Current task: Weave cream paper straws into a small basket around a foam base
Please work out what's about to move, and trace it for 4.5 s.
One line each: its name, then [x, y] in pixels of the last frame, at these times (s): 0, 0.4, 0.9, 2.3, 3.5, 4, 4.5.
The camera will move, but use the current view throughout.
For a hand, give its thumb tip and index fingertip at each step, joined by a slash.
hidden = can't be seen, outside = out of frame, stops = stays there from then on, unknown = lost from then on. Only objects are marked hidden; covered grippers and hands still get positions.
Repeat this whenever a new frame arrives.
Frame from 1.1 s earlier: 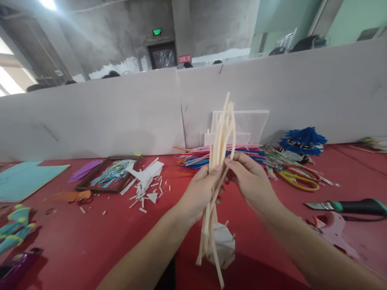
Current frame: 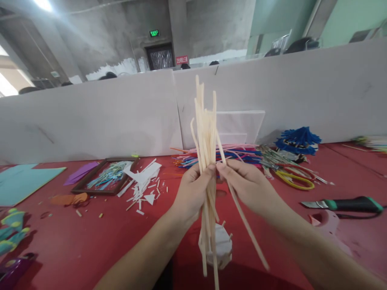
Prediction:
bundle of cream paper straws: [207, 169] [212, 165] [199, 161] [193, 161] [224, 162] [221, 160] [266, 146]
left hand: [222, 161]/[218, 168] [226, 165]/[226, 168] [214, 158]/[211, 160] [203, 151]/[204, 161] [224, 167]/[220, 172] [218, 164]/[216, 169] [206, 159]/[208, 171]
right hand: [217, 162]/[223, 178] [214, 162]/[215, 166] [227, 156]/[227, 159] [230, 145]/[228, 154] [235, 147]/[229, 165] [218, 158]/[222, 167] [248, 141]/[241, 151]

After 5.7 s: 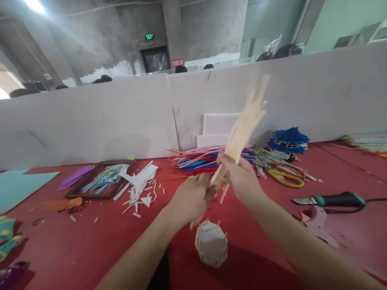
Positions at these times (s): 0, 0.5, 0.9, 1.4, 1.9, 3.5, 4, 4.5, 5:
bundle of cream paper straws: [237, 143] [236, 147] [257, 130] [205, 183] [213, 184] stops
foam basket base with straw spokes: [212, 243] [212, 243] [212, 243] [212, 243] [215, 248] [205, 220] [205, 223] stops
pink hot glue gun: [316, 222] [316, 222] [316, 222] [315, 228] [314, 232] hidden [274, 267] [269, 271] [269, 271]
left hand: [214, 187]/[211, 185] [212, 189]/[211, 183] [211, 199]/[205, 195] [251, 271]/[225, 198] outside/[200, 212] [213, 241]/[196, 203] [218, 250]/[201, 204] stops
right hand: [218, 152]/[219, 163] [218, 153]/[221, 157] [237, 131]/[234, 132] [208, 189]/[200, 173] [326, 211]/[299, 207] unknown

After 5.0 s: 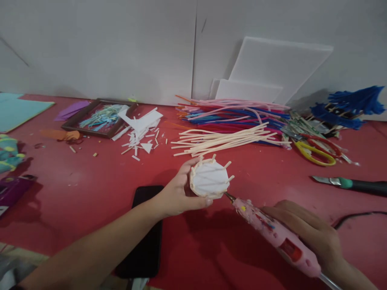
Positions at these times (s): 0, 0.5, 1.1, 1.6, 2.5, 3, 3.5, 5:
foam basket base with straw spokes: [210, 178] [210, 178] [210, 178] [210, 178] [211, 179] [211, 179] [211, 178] [205, 170]
pink hot glue gun: [275, 234] [276, 236] [281, 232] [282, 231] [283, 229] [285, 228] [285, 226] [291, 181]
left hand: [215, 203]/[205, 157] [214, 204]/[205, 157] [214, 201]/[203, 158] [215, 204]/[205, 156] [215, 203]/[206, 156] [215, 203]/[206, 156] [215, 203]/[208, 156] [210, 192]/[200, 150]
right hand: [275, 227]/[260, 214] [271, 225]/[261, 217] [274, 225]/[264, 221] [276, 227]/[267, 223] [277, 227]/[267, 220] [279, 226]/[271, 224] [281, 224]/[277, 227] [214, 150]/[209, 150]

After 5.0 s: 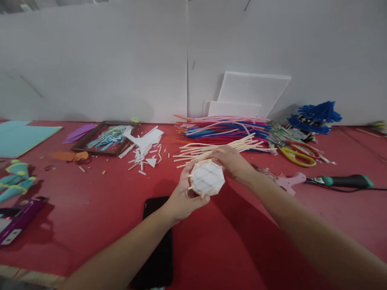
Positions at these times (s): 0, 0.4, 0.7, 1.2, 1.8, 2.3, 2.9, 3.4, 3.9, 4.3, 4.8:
foam basket base with straw spokes: [207, 178] [204, 175] [204, 179] [217, 180] [187, 160] [199, 168] [222, 180] [225, 181] [230, 184] [231, 184] [228, 180]
single cream paper straw: hidden hidden [246, 178] [278, 212] [236, 186] [250, 198] [277, 221] [290, 224] [287, 218] [286, 218] [249, 196]
left hand: [214, 197]/[201, 161] [209, 193]/[194, 158] [210, 198]/[198, 164] [219, 197]/[208, 172] [194, 171]/[178, 161] [206, 178]/[190, 166] [226, 192]/[216, 177] [227, 194]/[211, 172] [232, 198]/[218, 174] [236, 204]/[219, 173] [234, 200]/[216, 170]
right hand: [213, 161]/[209, 161] [217, 154]/[211, 157] [256, 144]/[247, 143] unknown

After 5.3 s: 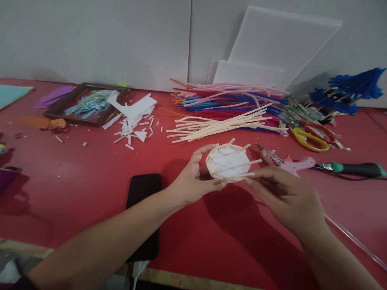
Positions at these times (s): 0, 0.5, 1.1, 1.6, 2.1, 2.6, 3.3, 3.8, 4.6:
foam basket base with straw spokes: [228, 162] [233, 163] [232, 162] [233, 160] [229, 160] [233, 162] [235, 164] [238, 165] [238, 162]
single cream paper straw: [242, 179] [244, 182] [244, 182] [243, 181] [241, 180] [240, 184] [239, 186] [239, 187] [232, 183]
left hand: [230, 184]/[216, 149] [234, 187]/[220, 145] [236, 188]/[221, 145] [237, 183]/[219, 139] [234, 186]/[218, 140] [238, 185]/[222, 140] [238, 190]/[224, 140] [243, 193]/[224, 142] [248, 192]/[238, 183]
right hand: [247, 179]/[245, 179] [248, 181]/[244, 175] [249, 182]/[245, 177] [249, 182]/[250, 179] [248, 185]/[247, 181] [243, 185]/[252, 183] [242, 185]/[243, 183] [241, 186]/[236, 185] [237, 187]/[236, 187]

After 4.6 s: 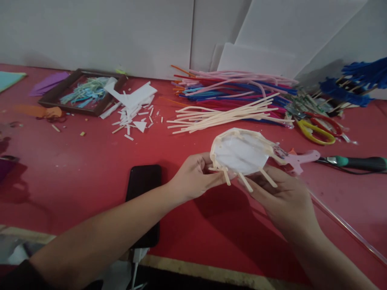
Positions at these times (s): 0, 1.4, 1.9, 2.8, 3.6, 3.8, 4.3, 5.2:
foam basket base with straw spokes: [240, 152] [228, 149] [217, 140] [228, 145] [231, 148] [233, 148] [238, 153] [239, 154]
single cream paper straw: [233, 174] [227, 169] [267, 185] [248, 209] [245, 217] [244, 219] [254, 224] [255, 224]
left hand: [251, 183]/[240, 174] [229, 173]/[225, 165] [224, 162]/[217, 153] [237, 172]/[226, 165] [238, 174]/[228, 168] [236, 173]/[228, 166] [241, 179]/[230, 174] [230, 178]/[230, 173]
right hand: [238, 178]/[237, 178] [235, 177]/[235, 182] [253, 177]/[241, 178] [234, 186]/[228, 189] [243, 190]/[234, 189] [239, 187]/[235, 188] [233, 179]/[235, 185] [236, 176]/[238, 184]

